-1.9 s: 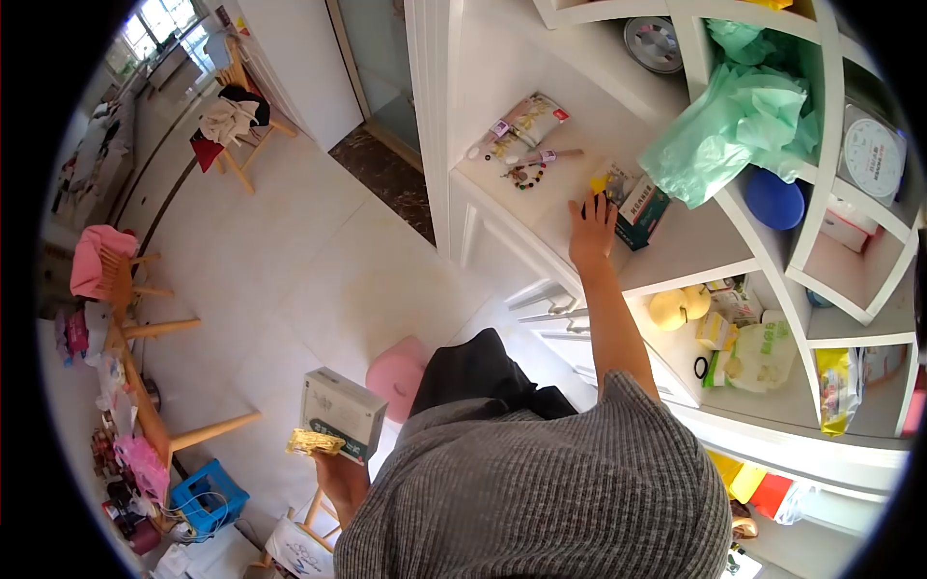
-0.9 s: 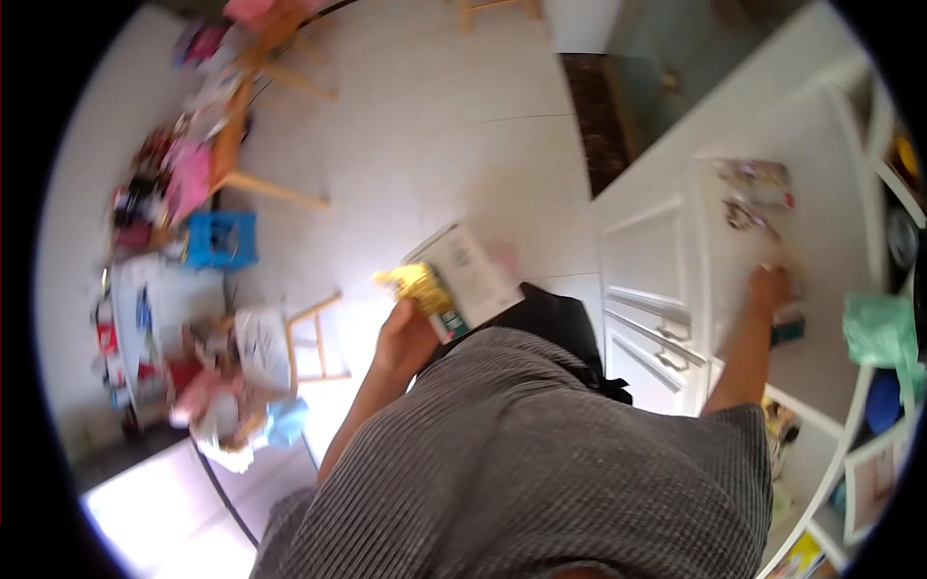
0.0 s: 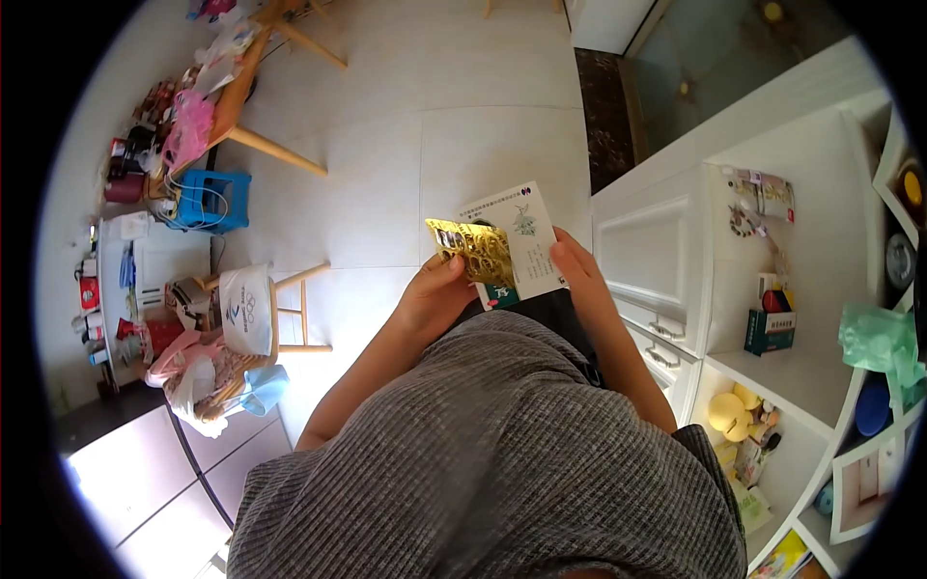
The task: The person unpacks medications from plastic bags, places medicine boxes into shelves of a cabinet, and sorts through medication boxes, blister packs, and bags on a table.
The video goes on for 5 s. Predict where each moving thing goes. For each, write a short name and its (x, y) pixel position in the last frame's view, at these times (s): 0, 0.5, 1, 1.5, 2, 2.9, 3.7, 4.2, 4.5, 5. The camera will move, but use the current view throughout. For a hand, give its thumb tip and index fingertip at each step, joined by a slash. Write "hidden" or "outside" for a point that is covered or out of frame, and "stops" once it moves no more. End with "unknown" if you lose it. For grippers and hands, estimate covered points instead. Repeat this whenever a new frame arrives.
white and green medicine box: (513, 243) (555, 258) (558, 279) (532, 275) (410, 280) (186, 268) (142, 168) (137, 156) (139, 146) (141, 137)
gold foil blister pack: (472, 250) (610, 259) (729, 288) (817, 278) (747, 239) hidden hidden hidden hidden hidden
left hand: (457, 255)/(488, 236) (513, 254)/(529, 244) (541, 270)/(547, 254) (500, 278)/(510, 260) (377, 297)/(381, 277) (168, 305)/(164, 290) (132, 178)/(135, 173) (124, 160)/(134, 151) (128, 154)/(133, 147) (133, 146)/(135, 142)
right hand: (558, 240)/(541, 231) (583, 273)/(579, 256) (610, 274)/(614, 263) (773, 264)/(767, 262) (433, 267)/(424, 276) (185, 277)/(192, 262) (149, 170)/(153, 160) (137, 158)/(153, 155) (139, 150)/(154, 148) (140, 145)/(154, 138)

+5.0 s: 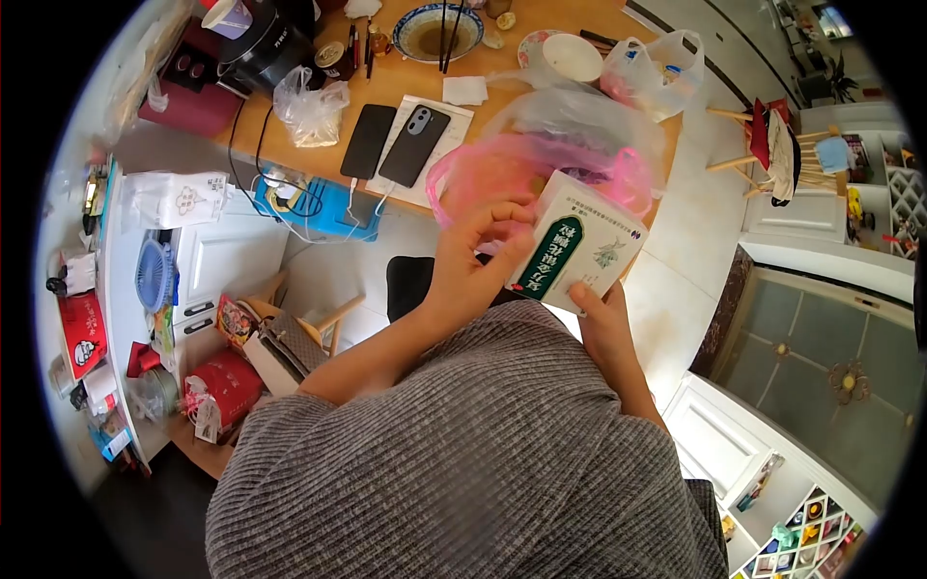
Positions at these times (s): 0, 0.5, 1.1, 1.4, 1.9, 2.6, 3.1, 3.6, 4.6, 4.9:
white and green medicine box: (577, 243) (566, 250) (579, 278) (585, 267) (606, 269) (666, 302) (666, 313) (625, 267) hidden hidden
clear plastic wrapper: hidden hidden (519, 230) (511, 212) (538, 277) (512, 218) (456, 170) (481, 227) (576, 252) (559, 239)
left hand: (527, 237)/(528, 220) (508, 225)/(506, 224) (487, 191)/(492, 196) (493, 168)/(513, 163) (548, 261)/(534, 276) (436, 158)/(461, 177) (397, 161)/(417, 181) (401, 180)/(435, 193) (544, 243)/(528, 232) (506, 191)/(493, 210)
right hand: (574, 284)/(574, 253) (560, 286)/(574, 249) (615, 301)/(570, 260) (611, 296)/(581, 248) (621, 282)/(573, 238) (722, 305)/(641, 230) (690, 315)/(664, 287) (606, 279)/(634, 239) (615, 237)/(618, 229) (618, 237)/(624, 231)

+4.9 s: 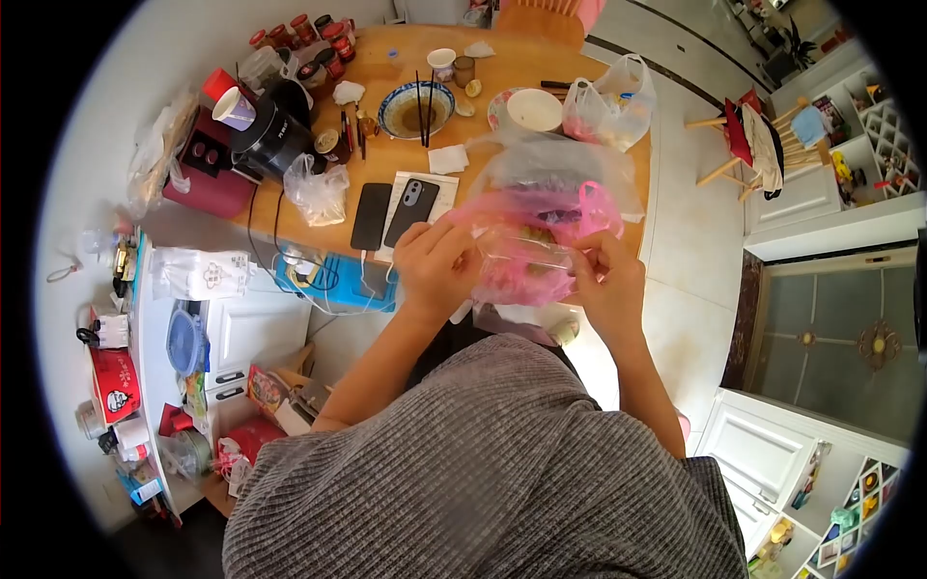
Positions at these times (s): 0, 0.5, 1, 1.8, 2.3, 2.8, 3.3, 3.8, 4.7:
clear plastic wrapper: (521, 268) (516, 253) (539, 268) (519, 275) (535, 267) (547, 267) (537, 271) (523, 262) (547, 268)
left hand: (470, 237)/(459, 253) (427, 225)/(415, 220) (522, 267)/(521, 256) (512, 253)/(507, 260) (519, 254)/(522, 257) (538, 239)/(547, 230) (521, 267)/(537, 248) (481, 225)/(507, 229) (492, 249)/(499, 237)
right hand: (576, 257)/(580, 250) (590, 256)/(600, 254) (570, 259)/(585, 262) (569, 281)/(576, 271) (586, 258)/(593, 252) (560, 254)/(568, 250) (547, 263)/(547, 249) (601, 316)/(621, 232) (580, 290)/(595, 274)

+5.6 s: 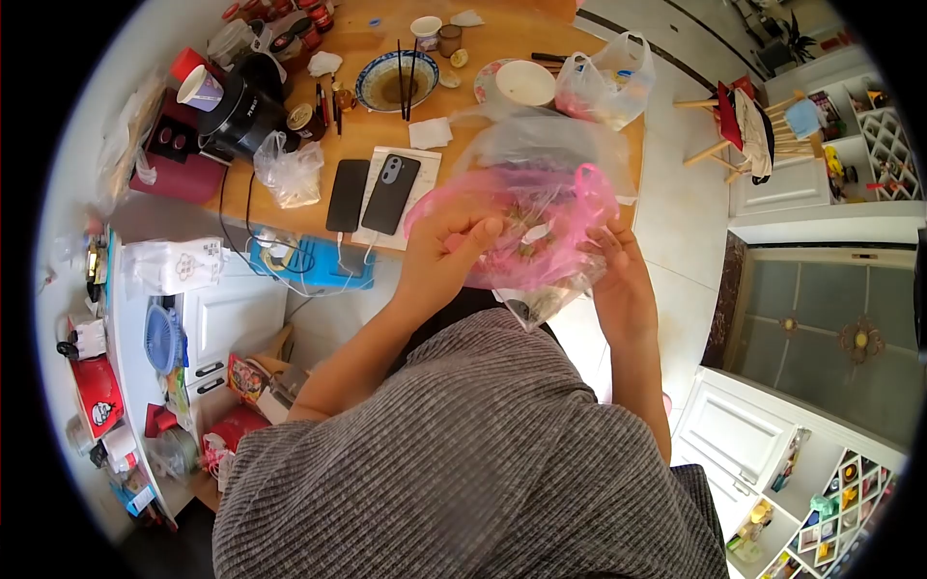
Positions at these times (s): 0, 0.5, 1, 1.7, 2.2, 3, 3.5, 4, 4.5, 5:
clear plastic wrapper: (543, 261) (534, 235) (547, 246) (541, 271) (533, 271) (526, 253) (493, 234) (518, 242) (488, 211) (506, 195)
left hand: (495, 226)/(500, 229) (493, 215)/(496, 214) (513, 247)/(521, 242) (501, 238)/(488, 208) (512, 265)/(494, 283) (471, 238)/(453, 251) (452, 221)/(468, 224) (486, 241)/(514, 237) (449, 204)/(471, 208) (472, 200)/(486, 205)
right hand: (619, 254)/(610, 217) (569, 273)/(601, 238) (565, 277)/(619, 211) (585, 263)/(586, 270) (564, 269)/(567, 281) (610, 263)/(614, 282) (642, 282)/(639, 279) (604, 288)/(606, 275) (614, 301)/(612, 298) (648, 287)/(646, 279)

